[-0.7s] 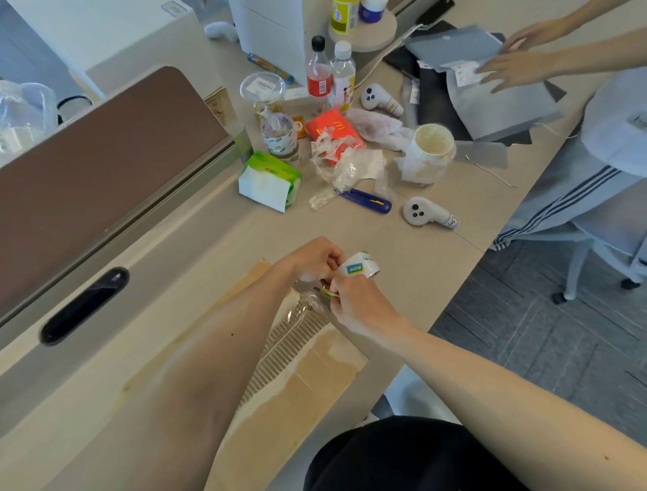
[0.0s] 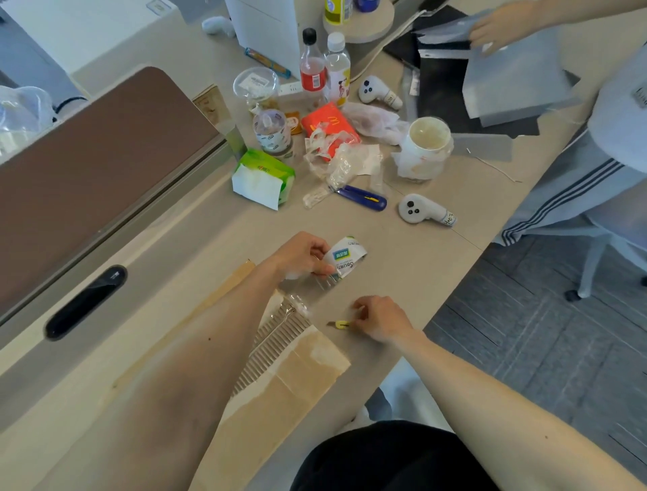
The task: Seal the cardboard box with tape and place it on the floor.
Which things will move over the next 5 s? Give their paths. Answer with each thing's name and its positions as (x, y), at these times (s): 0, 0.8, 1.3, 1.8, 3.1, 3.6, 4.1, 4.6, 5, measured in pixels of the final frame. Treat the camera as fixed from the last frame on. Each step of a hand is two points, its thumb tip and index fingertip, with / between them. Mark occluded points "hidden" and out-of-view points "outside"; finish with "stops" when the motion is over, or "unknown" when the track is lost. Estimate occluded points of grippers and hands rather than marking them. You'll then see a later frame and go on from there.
brown cardboard box: (241, 377) (241, 377) (241, 377) (241, 377) (231, 381) (228, 389) (225, 394) outside outside
roll of clear packing tape: (344, 257) (375, 269) (374, 272) (371, 273) (362, 314) (362, 314) (362, 314) (362, 314) hidden
small yellow utility knife: (342, 325) (358, 323) (358, 323) (358, 323) hidden hidden hidden hidden hidden
left hand: (333, 273)/(332, 265) (336, 283)/(337, 265) (342, 285)/(338, 265) (319, 272)/(328, 262) (185, 407)/(156, 385) (182, 425)/(150, 408) (190, 435)/(151, 416) outside outside
right hand: (355, 320)/(352, 310) (378, 282)/(382, 264) (376, 284)/(370, 261) (371, 289)/(365, 263) (266, 341)/(261, 287) (264, 349)/(246, 305) (258, 362)/(243, 323) outside/(97, 472) outside

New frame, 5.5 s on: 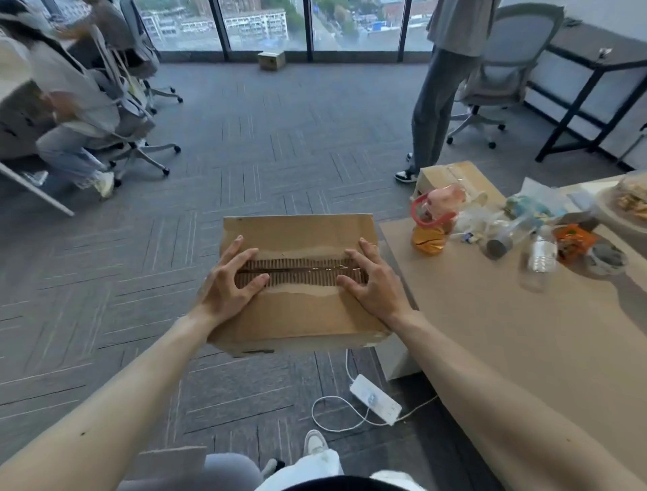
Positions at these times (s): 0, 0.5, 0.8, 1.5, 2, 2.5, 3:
brown cardboard box: (300, 278) (280, 213) (293, 173) (371, 120) (438, 130) (478, 153) (474, 162)
left hand: (268, 277)/(256, 251) (251, 200)/(246, 183) (271, 157)/(269, 146) (358, 100)/(363, 93) (428, 108)/(438, 104) (470, 131)/(479, 128) (468, 140)/(476, 138)
right hand: (339, 277)/(347, 248) (307, 204)/(318, 185) (316, 164)/(327, 153) (384, 115)/(399, 111) (447, 126)/(464, 125) (490, 151)/(506, 154) (485, 160)/(501, 163)

